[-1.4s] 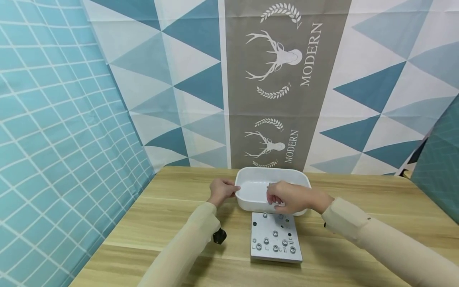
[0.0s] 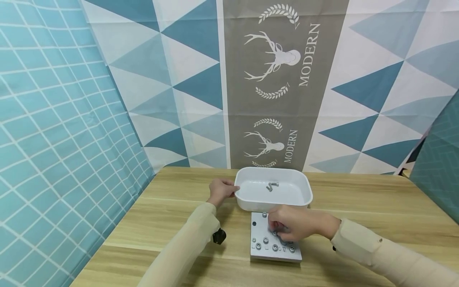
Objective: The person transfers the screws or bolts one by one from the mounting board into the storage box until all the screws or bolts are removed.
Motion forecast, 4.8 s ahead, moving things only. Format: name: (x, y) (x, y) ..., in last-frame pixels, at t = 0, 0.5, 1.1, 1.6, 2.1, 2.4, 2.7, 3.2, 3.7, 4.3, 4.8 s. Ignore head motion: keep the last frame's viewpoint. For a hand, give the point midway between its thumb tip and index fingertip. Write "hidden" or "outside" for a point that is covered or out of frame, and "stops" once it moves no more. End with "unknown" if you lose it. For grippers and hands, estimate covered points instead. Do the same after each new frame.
silver socket-head bolt: (275, 233) (275, 232) (274, 233) (275, 232) (275, 232) (275, 232) (275, 230) (275, 224) (275, 212) (274, 199) (271, 187)
right hand: (273, 235) (271, 237) (270, 237) (271, 235) (272, 233) (272, 232) (272, 231) (273, 223) (273, 211) (272, 197) (271, 185)

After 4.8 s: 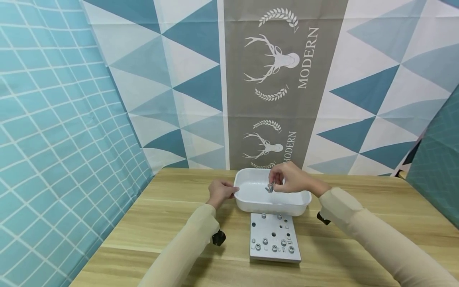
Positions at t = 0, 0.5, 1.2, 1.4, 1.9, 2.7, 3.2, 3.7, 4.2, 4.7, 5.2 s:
silver socket-head bolt: (270, 187) (269, 180) (266, 176) (266, 177) (267, 179) (282, 183) (297, 188) stops
right hand: (270, 186) (267, 178) (262, 175) (262, 176) (261, 174) (266, 179) (270, 190) (273, 207) (280, 229) (284, 248) (287, 253)

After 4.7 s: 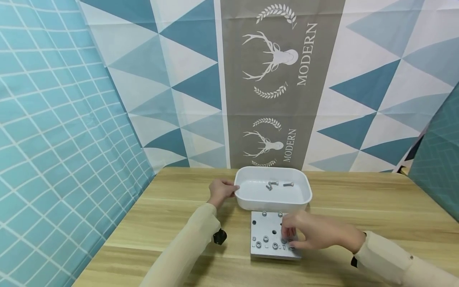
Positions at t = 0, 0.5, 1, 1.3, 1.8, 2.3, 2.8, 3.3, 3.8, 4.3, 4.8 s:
silver socket-head bolt: (292, 247) (292, 247) (292, 247) (292, 247) (292, 246) (293, 246) (293, 245) (292, 243) (291, 236) (289, 226) (285, 215)
right hand: (284, 246) (287, 251) (288, 252) (289, 253) (288, 250) (290, 249) (290, 248) (289, 243) (288, 237) (286, 227) (283, 215)

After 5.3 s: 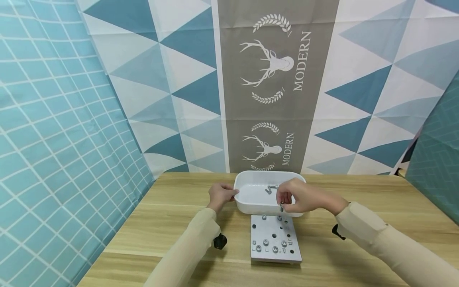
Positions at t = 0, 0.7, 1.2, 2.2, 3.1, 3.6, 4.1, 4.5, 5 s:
silver socket-head bolt: (282, 207) (280, 197) (277, 192) (270, 186) (266, 181) (263, 181) (263, 181) (261, 187) (261, 187)
right hand: (279, 207) (277, 197) (274, 192) (267, 186) (263, 181) (260, 180) (260, 179) (260, 177) (264, 182)

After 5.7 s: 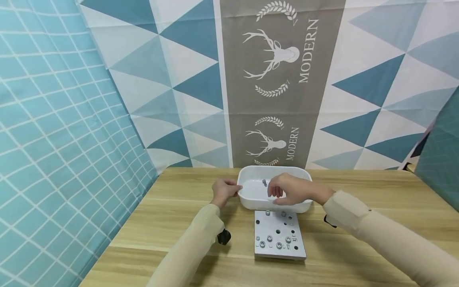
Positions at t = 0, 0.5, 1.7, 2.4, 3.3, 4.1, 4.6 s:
black bolt: (257, 222) (257, 222) (258, 222) (258, 221) (258, 221) (259, 213) (263, 204)
right hand: (269, 201) (264, 218) (253, 226) (253, 225) (254, 222) (256, 214) (259, 204)

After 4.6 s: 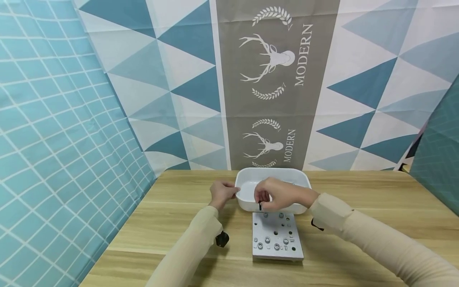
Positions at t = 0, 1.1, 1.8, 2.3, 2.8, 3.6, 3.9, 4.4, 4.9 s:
black bolt: (260, 206) (263, 187) (264, 178) (266, 182) stops
right hand: (257, 205) (260, 184) (261, 176) (263, 176) (267, 177) (272, 187) (272, 194) (271, 207) (271, 229)

